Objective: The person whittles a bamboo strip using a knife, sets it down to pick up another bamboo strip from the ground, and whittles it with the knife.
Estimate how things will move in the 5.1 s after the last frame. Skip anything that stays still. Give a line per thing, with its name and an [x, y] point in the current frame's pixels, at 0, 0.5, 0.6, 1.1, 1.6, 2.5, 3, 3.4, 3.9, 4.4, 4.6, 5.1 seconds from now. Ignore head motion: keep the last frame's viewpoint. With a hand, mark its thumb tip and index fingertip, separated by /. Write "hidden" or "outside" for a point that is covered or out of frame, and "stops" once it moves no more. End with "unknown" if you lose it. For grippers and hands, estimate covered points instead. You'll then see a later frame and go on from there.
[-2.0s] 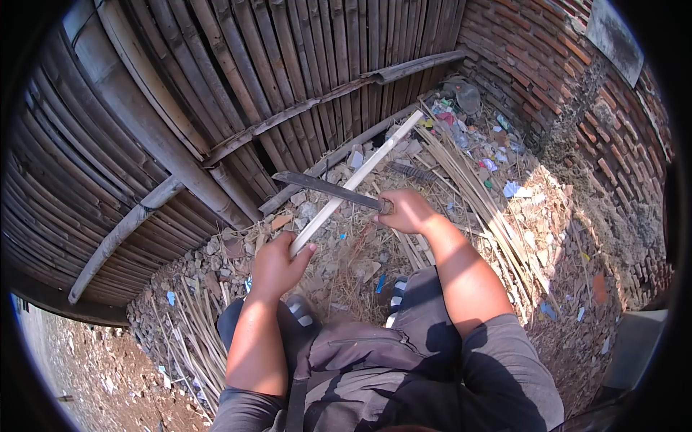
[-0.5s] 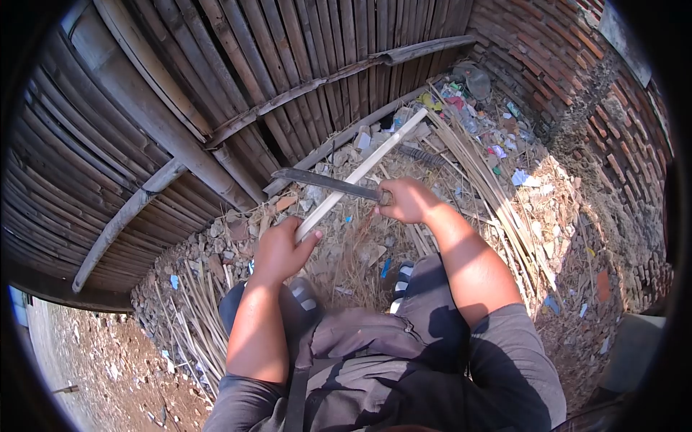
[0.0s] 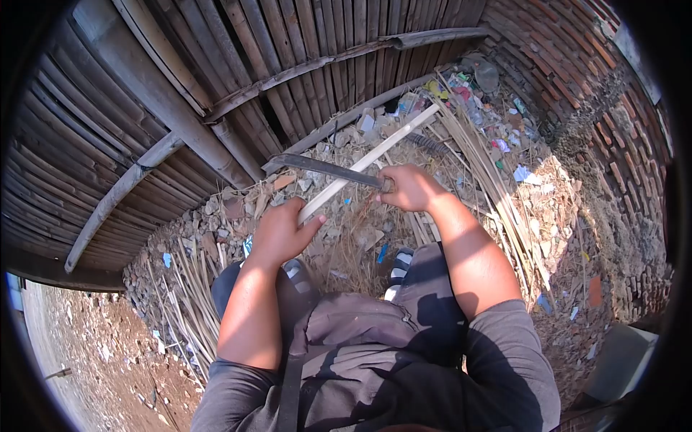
long dark-bladed knife: [338, 171] [338, 172] [339, 173] [339, 174] [343, 149] [338, 158] [340, 154] [338, 154] [333, 166] [335, 167] stops
right hand: [378, 199]/[382, 180] [378, 200]/[382, 180] [378, 200]/[381, 181] [379, 199]/[382, 180] [383, 188]/[387, 170] [385, 188]/[386, 171] [386, 186]/[386, 170] [386, 186]/[385, 168] [382, 191]/[380, 174] [384, 193]/[384, 178] [384, 194]/[384, 177] [381, 198]/[384, 180]

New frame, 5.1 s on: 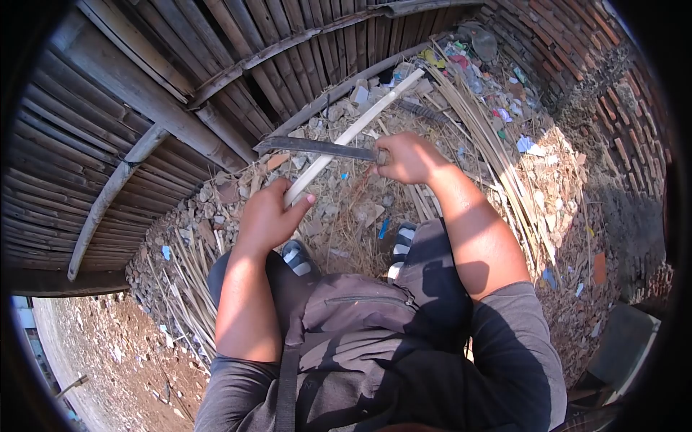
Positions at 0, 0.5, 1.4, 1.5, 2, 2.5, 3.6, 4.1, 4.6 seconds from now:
pale bamboo strip: [347, 136] [350, 144] [358, 155] [360, 152] [358, 133] [361, 131] [356, 124] [355, 121] [355, 133]
long dark-bladed knife: [325, 148] [324, 153] [324, 160] [325, 157] [335, 136] [340, 135] [340, 129] [340, 127] [322, 163]
right hand: [378, 173]/[380, 153] [373, 177]/[376, 159] [370, 180]/[369, 160] [372, 179]/[371, 158] [387, 172]/[388, 148] [387, 167]/[392, 146] [391, 162]/[392, 140] [388, 164]/[387, 139] [376, 180]/[369, 156]

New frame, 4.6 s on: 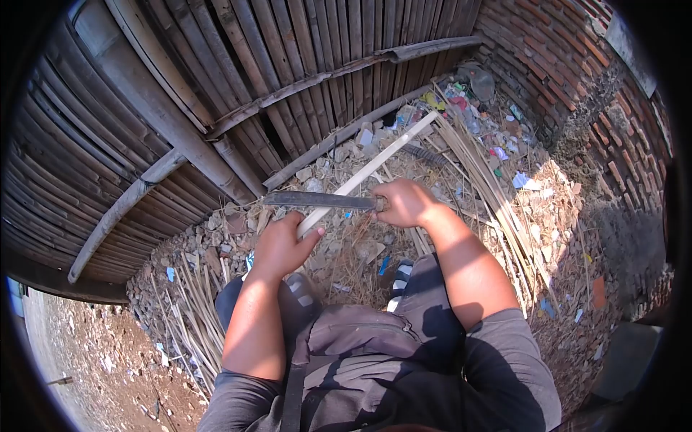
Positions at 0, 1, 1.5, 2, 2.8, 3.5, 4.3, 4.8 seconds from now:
pale bamboo strip: [361, 175] [360, 185] [360, 186] [358, 187] [353, 179] [354, 183] [360, 182] [359, 193]
long dark-bladed knife: [330, 201] [341, 194] [341, 195] [340, 194] [355, 168] [350, 171] [349, 185] [340, 198]
right hand: [379, 218]/[373, 196] [385, 216]/[387, 197] [385, 216]/[385, 197] [384, 218]/[384, 198] [396, 201]/[398, 182] [391, 203]/[394, 183] [388, 211]/[390, 193] [382, 220]/[384, 200]

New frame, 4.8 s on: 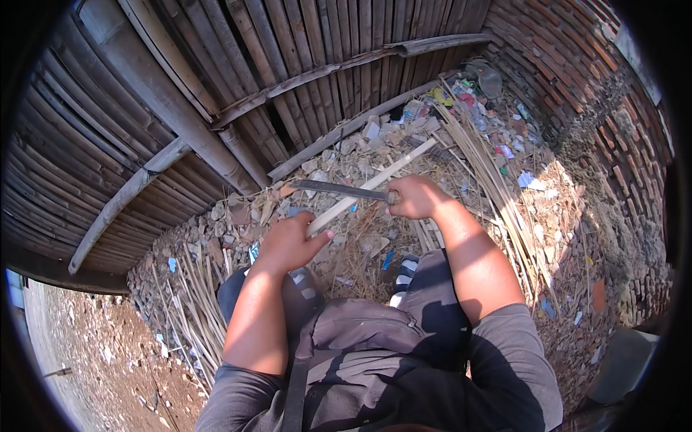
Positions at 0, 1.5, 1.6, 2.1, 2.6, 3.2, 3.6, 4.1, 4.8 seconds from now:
pale bamboo strip: [368, 186] [364, 164] [365, 163] [362, 153] [360, 149] [359, 143] [365, 136] [364, 141] [360, 144]
long dark-bladed knife: [347, 190] [352, 174] [347, 180] [341, 176] [346, 162] [343, 161] [362, 145] [354, 156] [357, 153]
left hand: [332, 234]/[310, 224] [324, 220]/[304, 219] [323, 220]/[304, 218] [320, 213]/[302, 211] [320, 211]/[303, 211] [320, 210]/[304, 211] [320, 209]/[304, 211] [320, 209]/[304, 212] [323, 214]/[305, 213]
right hand: [389, 214]/[391, 194] [396, 207]/[399, 182] [394, 210]/[398, 188] [392, 202]/[395, 184] [392, 192]/[397, 177] [392, 191]/[396, 174] [402, 182]/[409, 169] [399, 188]/[405, 172] [399, 190]/[403, 173]

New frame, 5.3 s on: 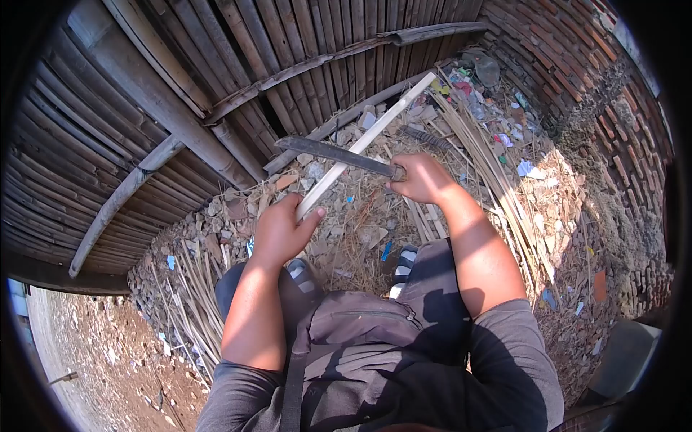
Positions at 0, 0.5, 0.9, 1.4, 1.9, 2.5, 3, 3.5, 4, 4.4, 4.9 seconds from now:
pale bamboo strip: [359, 146] [361, 142] [361, 144] [360, 144] [360, 146] [364, 158] [371, 172] [369, 178] [368, 182] [367, 183] [360, 165]
long dark-bladed knife: [343, 156] [341, 154] [338, 159] [337, 158] [337, 159] [339, 168] [334, 177] [333, 182] [334, 186] [334, 187] [345, 170]
left hand: [322, 212]/[303, 205] [322, 211]/[304, 205] [325, 212]/[304, 206] [329, 213]/[308, 204] [327, 213]/[305, 203] [331, 218]/[309, 210] [335, 228]/[315, 216] [336, 231]/[316, 219] [338, 234]/[316, 218] [336, 234]/[316, 220] [325, 220]/[304, 207]
right hand: [388, 185]/[394, 167] [389, 186]/[392, 168] [386, 188]/[389, 171] [383, 188]/[387, 171] [383, 190]/[387, 170] [384, 193]/[387, 176] [382, 199]/[382, 180] [379, 202]/[379, 183] [381, 205]/[378, 186] [379, 207]/[378, 188] [388, 199]/[391, 177]

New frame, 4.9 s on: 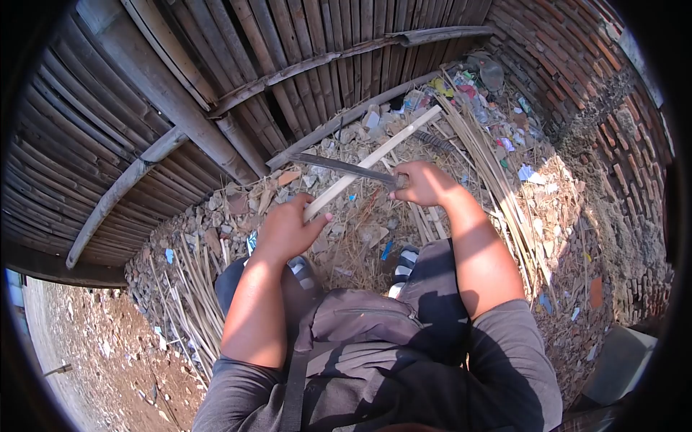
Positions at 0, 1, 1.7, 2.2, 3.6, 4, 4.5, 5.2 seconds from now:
pale bamboo strip: [367, 163] [363, 154] [365, 163] [368, 172] [373, 216] [374, 218] [377, 215] [380, 211]
long dark-bladed knife: [350, 167] [346, 170] [349, 173] [348, 177] [343, 196] [343, 197] [344, 187] [347, 185]
left hand: [330, 217]/[308, 203] [327, 212]/[305, 199] [329, 215]/[307, 202] [335, 222]/[313, 206] [348, 245]/[328, 222] [348, 247]/[328, 222] [350, 244]/[330, 219] [350, 241]/[332, 216]
right hand: [393, 198]/[396, 177] [391, 197]/[392, 176] [390, 198]/[394, 180] [390, 201]/[393, 183] [383, 215]/[380, 194] [384, 215]/[379, 195] [385, 210]/[383, 188] [387, 206]/[385, 185]

